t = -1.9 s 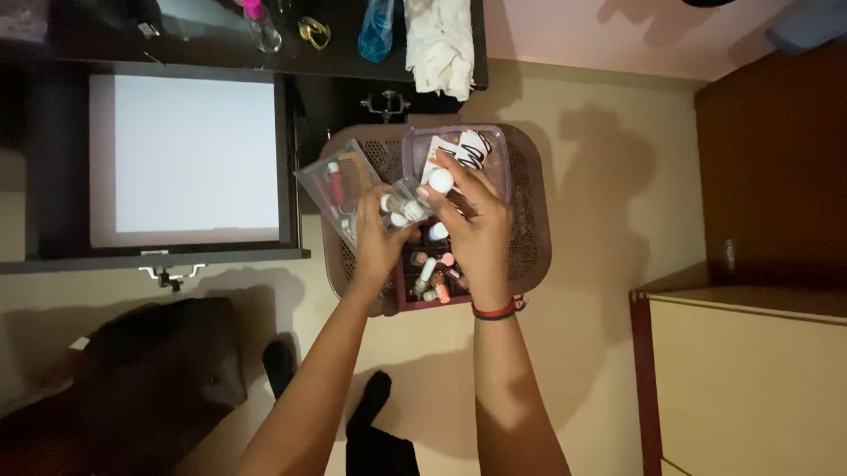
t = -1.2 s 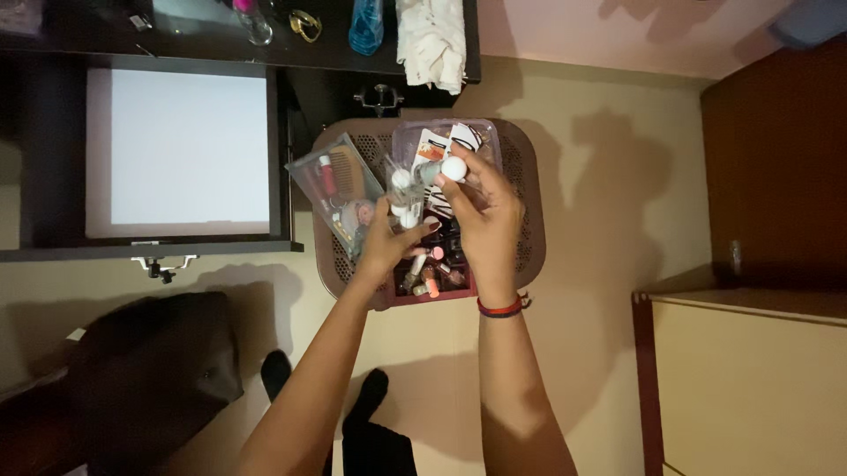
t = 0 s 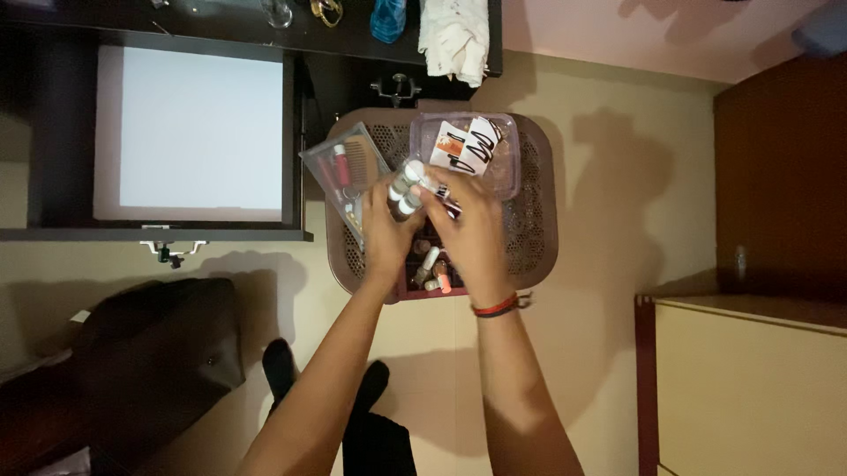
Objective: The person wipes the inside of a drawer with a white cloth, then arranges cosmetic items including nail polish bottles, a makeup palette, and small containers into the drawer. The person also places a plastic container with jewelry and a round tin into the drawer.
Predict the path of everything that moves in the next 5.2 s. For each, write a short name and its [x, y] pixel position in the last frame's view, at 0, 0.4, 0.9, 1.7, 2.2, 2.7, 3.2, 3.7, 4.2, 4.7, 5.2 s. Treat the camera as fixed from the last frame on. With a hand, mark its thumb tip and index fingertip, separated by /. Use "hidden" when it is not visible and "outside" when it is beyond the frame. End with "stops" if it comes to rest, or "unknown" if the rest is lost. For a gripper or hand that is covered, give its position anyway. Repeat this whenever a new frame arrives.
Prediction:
clear plastic pack of small bottles: [410, 189] [408, 191] [410, 191] [412, 185] [417, 187] [424, 187] [441, 181] [542, 213] [499, 230] stops
left hand: [423, 213]/[394, 176] [416, 212]/[393, 174] [432, 201]/[394, 175] [430, 202]/[392, 172] [427, 205]/[394, 172] [430, 204]/[397, 169] [445, 208]/[417, 165] [515, 258]/[502, 205] [493, 255]/[497, 223] [464, 231]/[467, 207] [406, 240]/[402, 229]
right hand: [428, 189]/[433, 168] [413, 207]/[417, 191] [432, 200]/[437, 184] [449, 200]/[449, 182] [447, 186]/[440, 168] [455, 188]/[447, 170] [458, 192]/[462, 167] [529, 223]/[555, 197] [498, 225]/[507, 203] [514, 188]/[516, 180] [454, 241]/[460, 239]

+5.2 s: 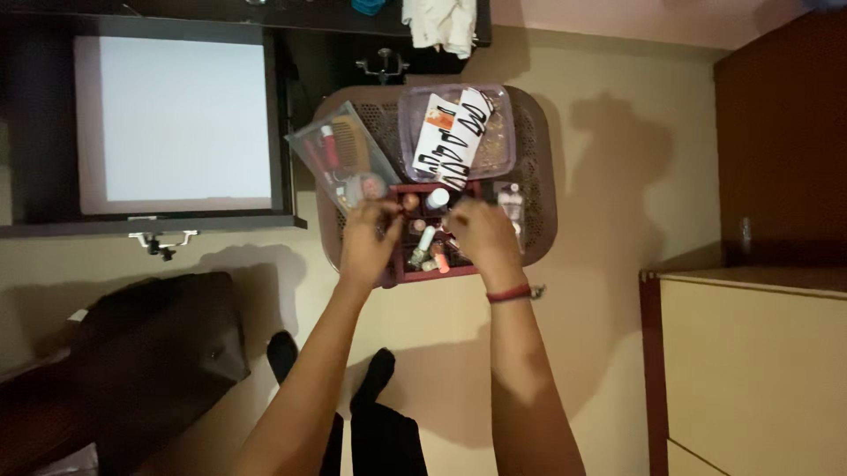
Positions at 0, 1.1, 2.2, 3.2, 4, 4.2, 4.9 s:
nail polish with mint cap: [423, 243] [399, 238] [388, 238] [388, 238] [388, 238] [388, 238] hidden
nail polish with orange cap: [441, 259] [429, 230] [398, 244] stops
nail polish with silver cap: [429, 266] [429, 266] [429, 229] [414, 244] hidden hidden [419, 249]
left hand: [398, 220]/[394, 209] [398, 251]/[399, 233] [396, 252]/[389, 222] [387, 229]/[382, 215] [338, 212]/[335, 203] [348, 216]/[345, 204] [400, 241]/[405, 206]
right hand: [447, 219]/[453, 218] [428, 230]/[434, 220] [452, 223]/[450, 216] [410, 237]/[411, 233] [415, 224]/[415, 227] [416, 224]/[416, 225] [427, 214]/[425, 215]

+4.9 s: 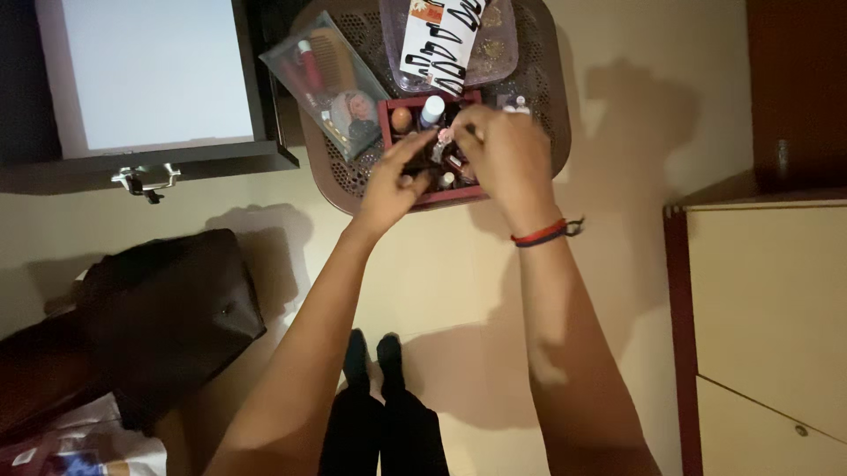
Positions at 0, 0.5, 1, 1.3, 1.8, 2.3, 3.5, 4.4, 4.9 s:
silver chain jewelry: [441, 145] [486, 122] [470, 147] [430, 160] hidden hidden outside stops
left hand: [425, 173]/[429, 131] [446, 122]/[450, 107] [434, 140]/[441, 124] [400, 136]/[437, 126] [401, 98]/[419, 83] [292, 64]/[265, 49] outside [417, 137]/[420, 127] [409, 141]/[414, 116]
right hand: [458, 131]/[456, 134] [547, 105]/[536, 106] [479, 123]/[468, 116] [432, 157]/[414, 146] [442, 112]/[413, 103] [327, 69]/[309, 59] outside [432, 160]/[439, 154] [477, 169]/[477, 152]

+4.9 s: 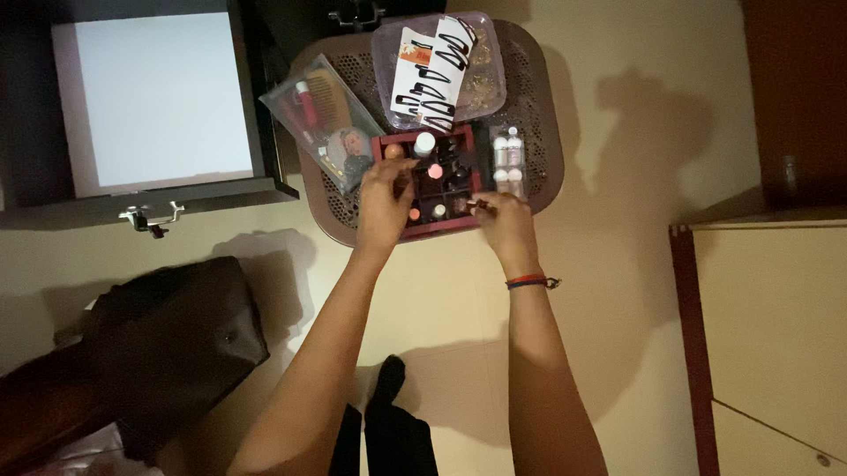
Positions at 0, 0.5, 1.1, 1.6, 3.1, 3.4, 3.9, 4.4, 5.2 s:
dark nail polish with black cap: hidden hidden hidden hidden outside outside [312, 49] [495, 178] [465, 181]
left hand: [408, 187]/[413, 163] [412, 192]/[413, 167] [391, 182]/[388, 160] [398, 179]/[392, 157] [105, 33]/outside [105, 28]/outside [272, 89]/[271, 57] [417, 175]/[423, 155] [447, 183]/[450, 169]
right hand: [477, 210]/[477, 193] [456, 189]/[463, 180] [466, 184]/[463, 167] [450, 167]/[453, 154] outside outside [342, 64]/[357, 47] [487, 187]/[498, 167] [461, 190]/[464, 175]

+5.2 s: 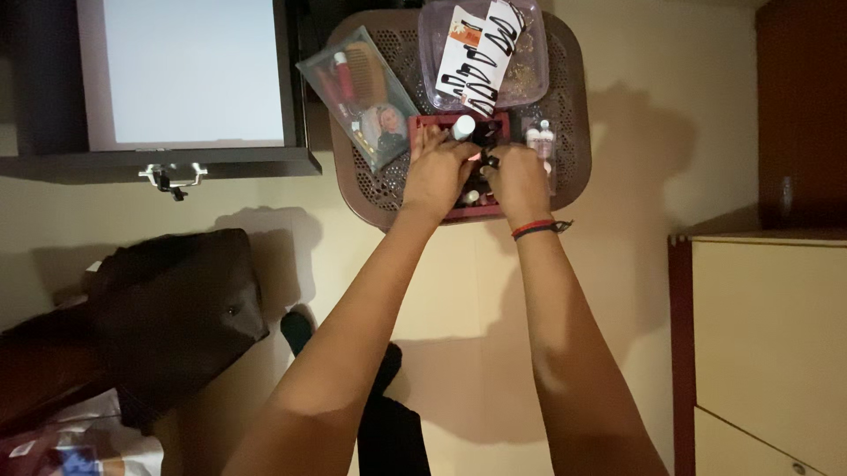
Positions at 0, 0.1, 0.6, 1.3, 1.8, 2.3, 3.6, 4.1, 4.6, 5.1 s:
red compartment organizer tray: [461, 167] [461, 167] [461, 167] [458, 167] [454, 173] [384, 183] [250, 62] [246, 48] [267, 44] [255, 24]
dark nail polish with black cap: [491, 161] [493, 159] [381, 84] outside stops
left hand: [470, 164]/[474, 150] [469, 163]/[474, 149] [437, 188]/[445, 159] [415, 187]/[407, 162] [413, 190]/[401, 164] [339, 203]/[325, 176] [193, 72]/[188, 52] [186, 74]/[183, 70] [220, 76]/[218, 73] [209, 63]/[201, 44]
right hand: [484, 171]/[489, 156] [485, 166]/[493, 154] [487, 158]/[497, 153] [512, 173]/[513, 164] [497, 199]/[506, 173] [437, 209]/[446, 176] [296, 87]/[303, 63] [281, 94]/[285, 55] [278, 101]/[287, 85] [270, 99]/[280, 60]

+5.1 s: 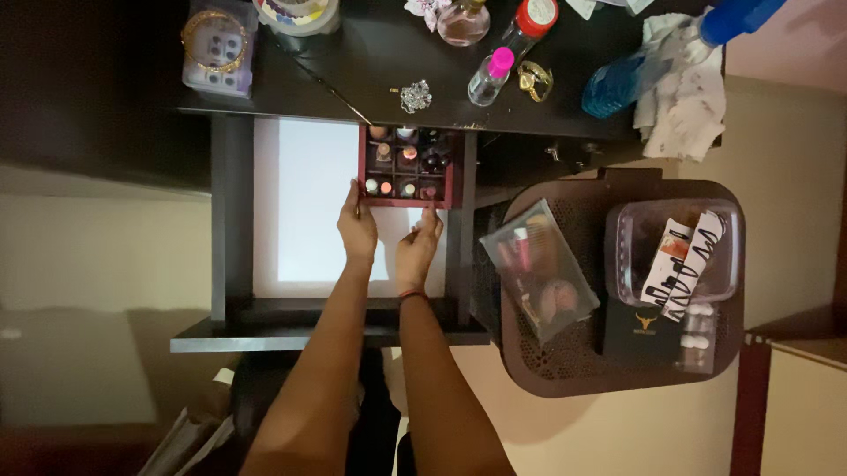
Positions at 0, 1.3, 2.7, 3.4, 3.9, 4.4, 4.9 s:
clear plastic pack of small bottles: [697, 337] [670, 319] [505, 254] [396, 227] [402, 189] [405, 178] [406, 180]
left hand: [360, 199]/[352, 177] [653, 347]/[681, 323] [493, 253]/[478, 220] [363, 233]/[341, 206] [370, 194]/[378, 177] [377, 186]/[380, 160] [374, 189]/[382, 163]
right hand: [414, 235]/[430, 201] [629, 315]/[660, 290] [499, 294]/[501, 259] [403, 232]/[405, 224] [423, 180]/[419, 181] [447, 183]/[427, 189] [446, 187]/[427, 191]

